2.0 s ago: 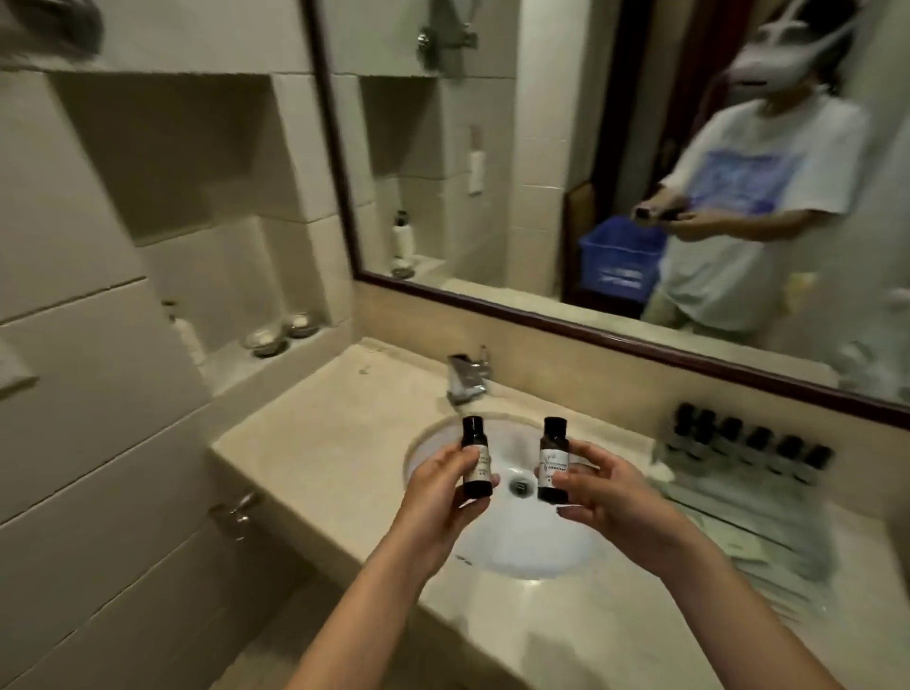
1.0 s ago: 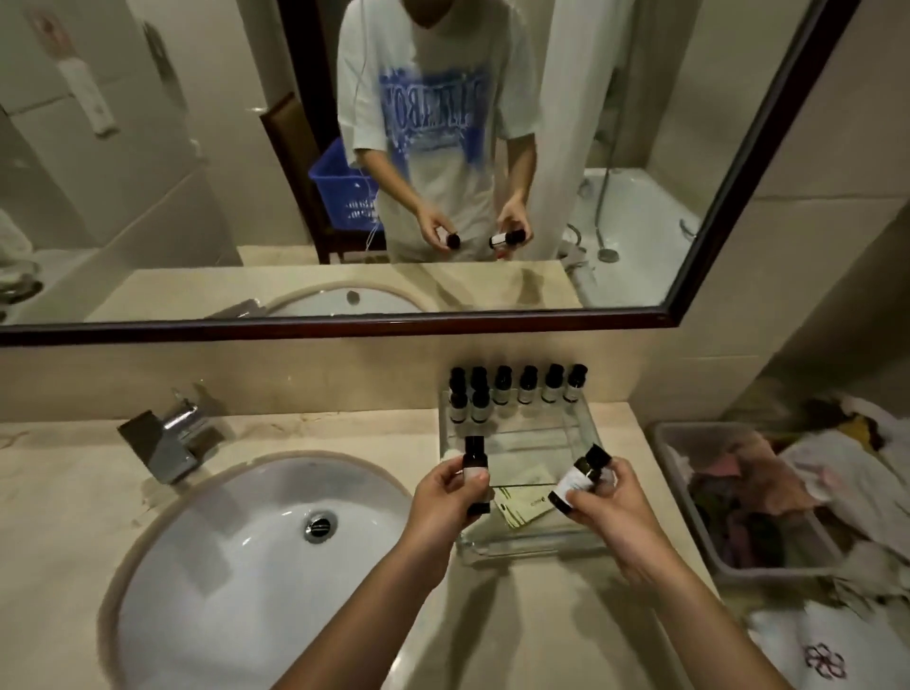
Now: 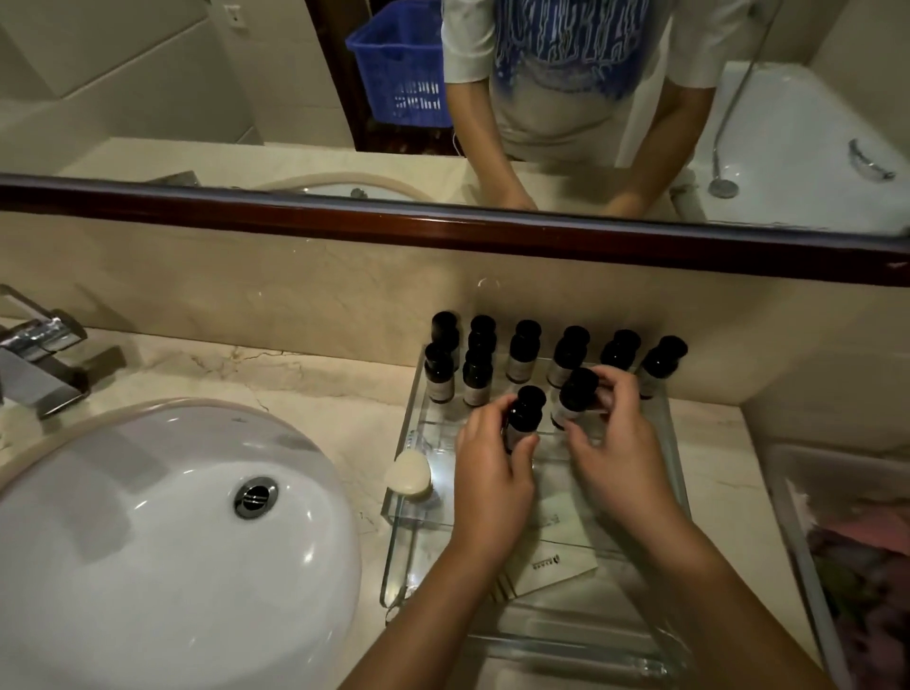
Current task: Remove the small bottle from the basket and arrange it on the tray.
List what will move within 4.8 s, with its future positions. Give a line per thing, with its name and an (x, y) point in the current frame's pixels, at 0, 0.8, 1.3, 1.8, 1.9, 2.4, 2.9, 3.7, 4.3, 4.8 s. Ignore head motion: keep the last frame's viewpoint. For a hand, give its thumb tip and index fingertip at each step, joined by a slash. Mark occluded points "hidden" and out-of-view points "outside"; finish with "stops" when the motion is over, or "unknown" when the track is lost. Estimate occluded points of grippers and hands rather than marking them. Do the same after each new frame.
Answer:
small dark bottle with white label: (522, 418) (531, 412) (521, 384) stops
left hand: (535, 424)/(526, 384) (537, 483)/(548, 432) (522, 457)/(517, 393) (531, 461)/(525, 395) (534, 461)/(525, 396) (555, 479)/(564, 419) (593, 458)/(579, 399) (564, 455)/(549, 424) (572, 430)/(555, 410) (568, 430)/(550, 391)
right hand: (559, 420)/(580, 363) (521, 397)/(500, 366) (506, 362)/(507, 323) (509, 362)/(509, 323) (509, 367)/(509, 320) (596, 384)/(586, 348) (576, 381)/(561, 345) (610, 376)/(597, 346) (562, 378)/(558, 350) (563, 377)/(556, 350)

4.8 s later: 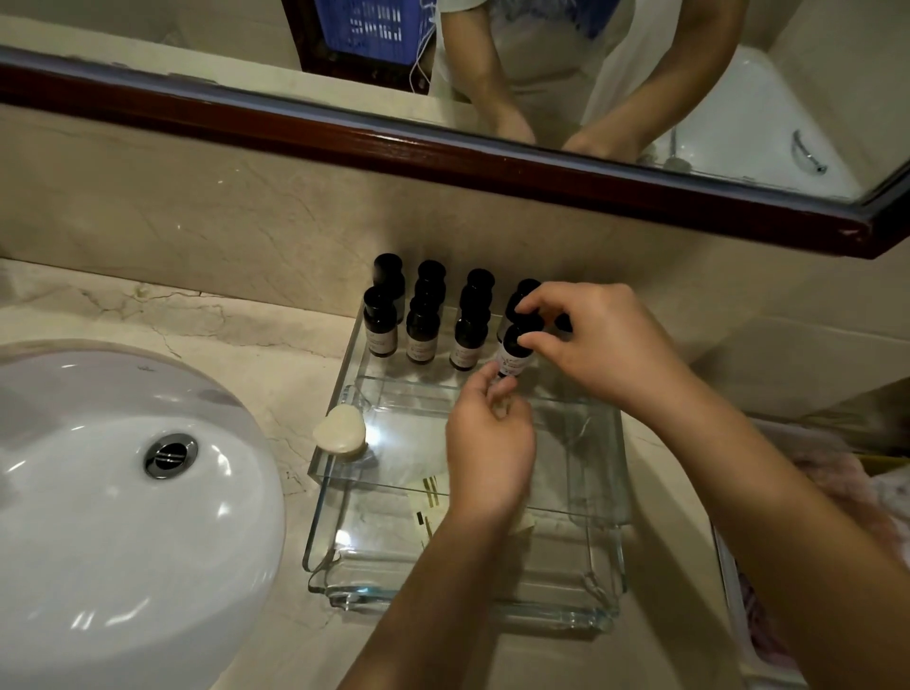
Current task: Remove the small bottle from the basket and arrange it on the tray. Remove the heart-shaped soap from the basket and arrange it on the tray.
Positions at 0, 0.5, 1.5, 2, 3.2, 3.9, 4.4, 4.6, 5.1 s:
left hand: (515, 388)/(499, 348) (515, 355)/(496, 370) (520, 375)/(500, 356) (512, 364)/(493, 360) (450, 415)/(437, 407) unknown
right hand: (513, 333)/(509, 304) (520, 335)/(509, 301) (573, 367)/(574, 333) (519, 363)/(527, 330) (542, 430)/(549, 419) unknown

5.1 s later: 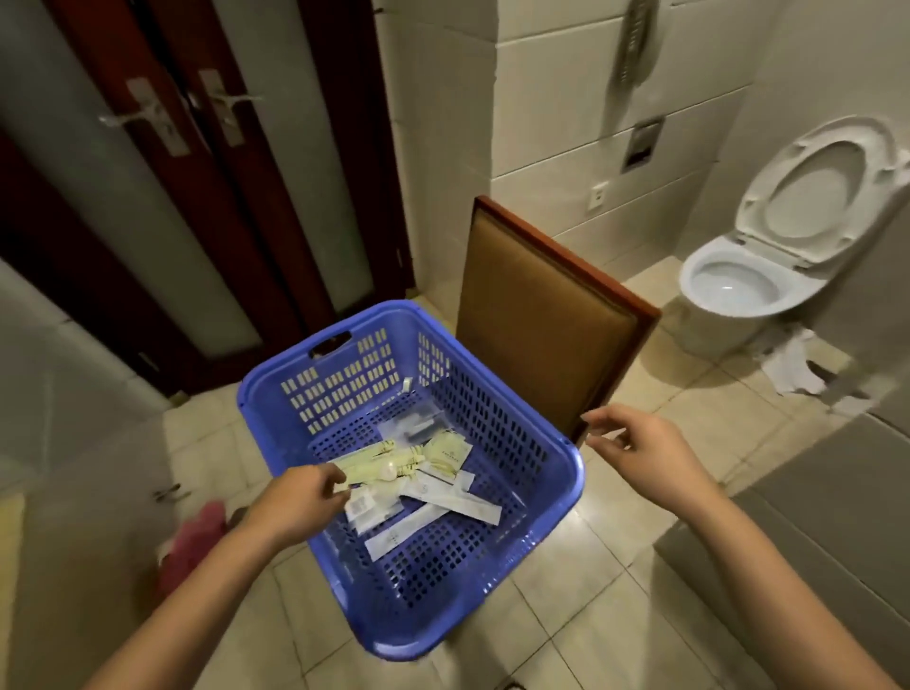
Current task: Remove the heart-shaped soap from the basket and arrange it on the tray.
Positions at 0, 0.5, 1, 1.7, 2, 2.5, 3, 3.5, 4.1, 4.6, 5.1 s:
heart-shaped soap with printed label: (388, 471) (388, 471) (388, 471) (388, 471) (390, 471) (408, 463) (413, 451) (421, 449) (439, 398) (450, 369) (603, 369)
heart-shaped soap with printed label: hidden (339, 491) (339, 491) (339, 491) (339, 491) (339, 491) hidden hidden (417, 403) (395, 393) (494, 368)
left hand: (351, 485)/(345, 471) (343, 491)/(339, 490) (362, 492)/(356, 496) (379, 483)/(377, 481) (378, 472)/(381, 478) (403, 457)/(400, 459) (355, 470)/(338, 467) (345, 485)/(325, 472) (414, 398)/(427, 389) (407, 402)/(411, 373) (507, 382)/(519, 350)
right hand: (587, 436)/(579, 419) (447, 426)/(445, 416) (400, 460)/(403, 461) (406, 465)/(401, 459) (395, 466)/(392, 458) (409, 471)/(406, 459) (405, 462)/(410, 445) (413, 460)/(418, 445) (428, 414)/(433, 393) (441, 381)/(444, 357) (600, 374)/(610, 350)

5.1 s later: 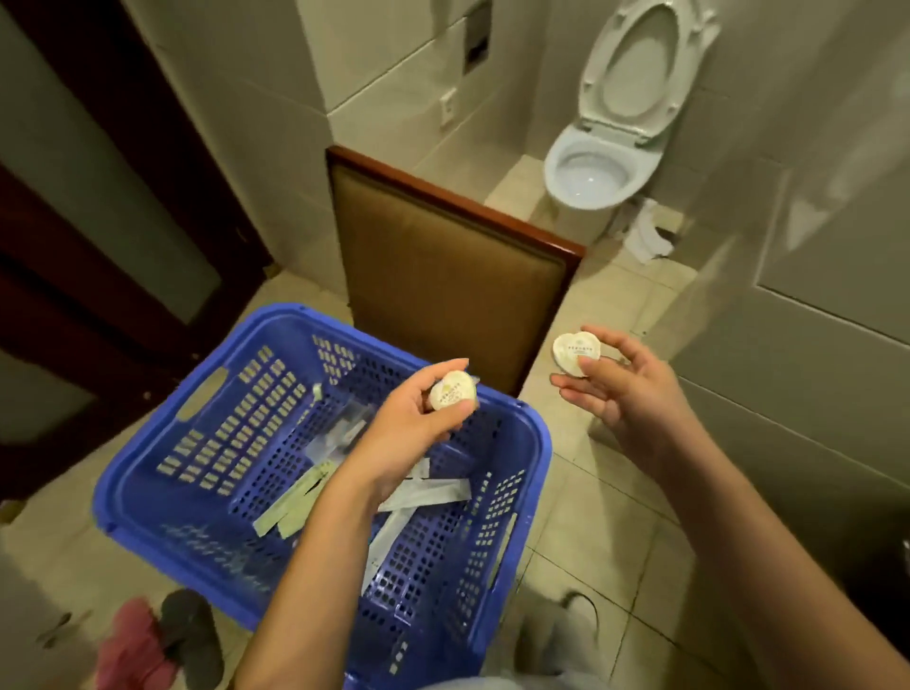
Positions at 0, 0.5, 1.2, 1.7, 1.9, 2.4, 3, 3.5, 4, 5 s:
heart-shaped soap with printed label: (576, 353) outside hidden hidden hidden hidden hidden hidden hidden hidden
heart-shaped soap with printed label: (452, 391) outside hidden hidden hidden hidden hidden hidden hidden hidden
left hand: (472, 401)/(473, 358) outside unknown
right hand: (573, 359)/(577, 329) outside unknown

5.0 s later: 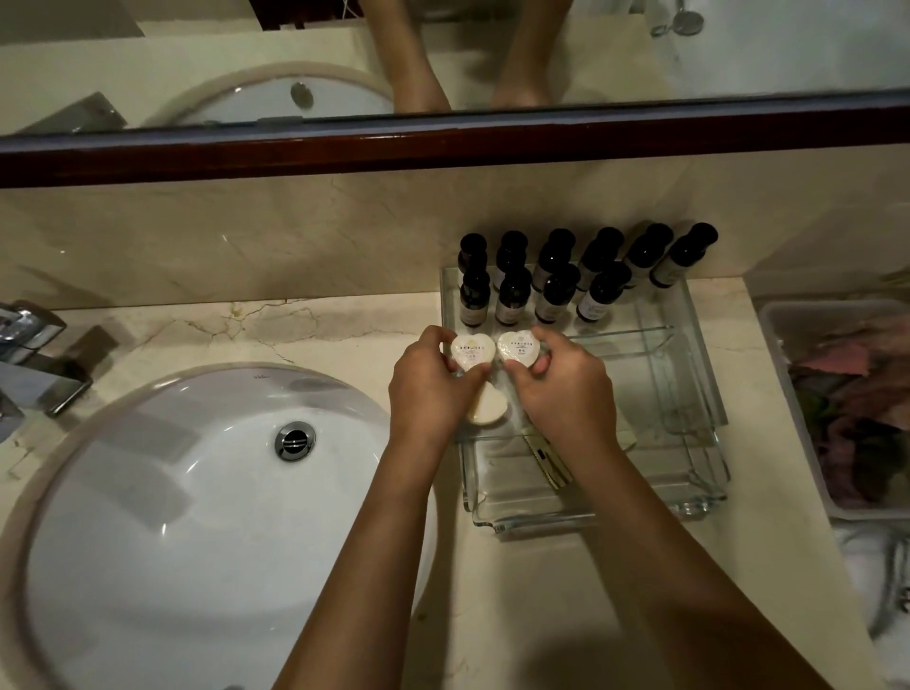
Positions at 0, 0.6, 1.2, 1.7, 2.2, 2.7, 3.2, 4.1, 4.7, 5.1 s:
left hand: (488, 355)/(459, 333) (486, 355)/(457, 333) (488, 432)/(470, 387) (485, 413)/(463, 375) (494, 415)/(463, 383) (492, 413)/(455, 378) (475, 500)/(436, 457) unknown
right hand: (508, 350)/(534, 312) (506, 350)/(535, 311) (498, 414)/(499, 381) (488, 404)/(494, 368) (490, 407)/(499, 366) (491, 416)/(500, 368) (685, 500)/(682, 485) outside unknown

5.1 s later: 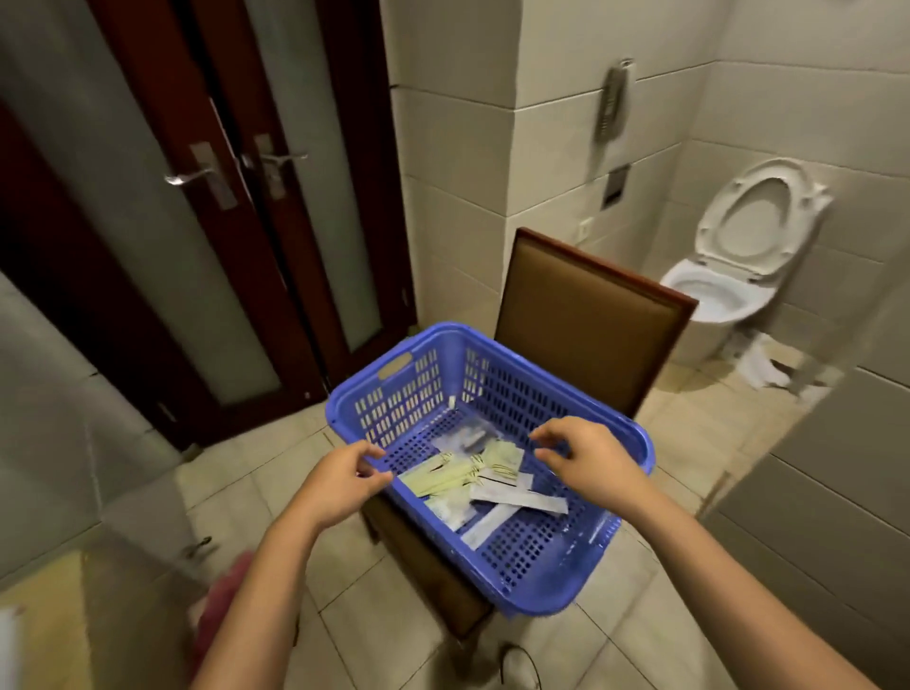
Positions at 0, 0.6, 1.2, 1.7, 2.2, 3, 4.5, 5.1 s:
wrapped cream heart-shaped soap: (452, 403) (452, 403) (452, 403) (452, 403) (453, 406) (481, 434) (506, 498) (550, 414)
white square item in translucent packet: (451, 508) (451, 508) (451, 508) (451, 508) (451, 508) (451, 508) (450, 519) (502, 429)
left hand: (392, 471)/(388, 455) (438, 450)/(432, 449) (449, 445)/(443, 446) (455, 401)/(443, 406) (452, 406)/(456, 410) (473, 433)/(483, 436) (452, 498)/(439, 491) (491, 411)/(487, 401)
right hand: (536, 448)/(528, 435) (534, 419)/(528, 423) (490, 449)/(487, 449) (464, 406)/(460, 404) (470, 408)/(466, 402) (480, 435)/(484, 430) (501, 498)/(504, 492) (540, 417)/(546, 398)

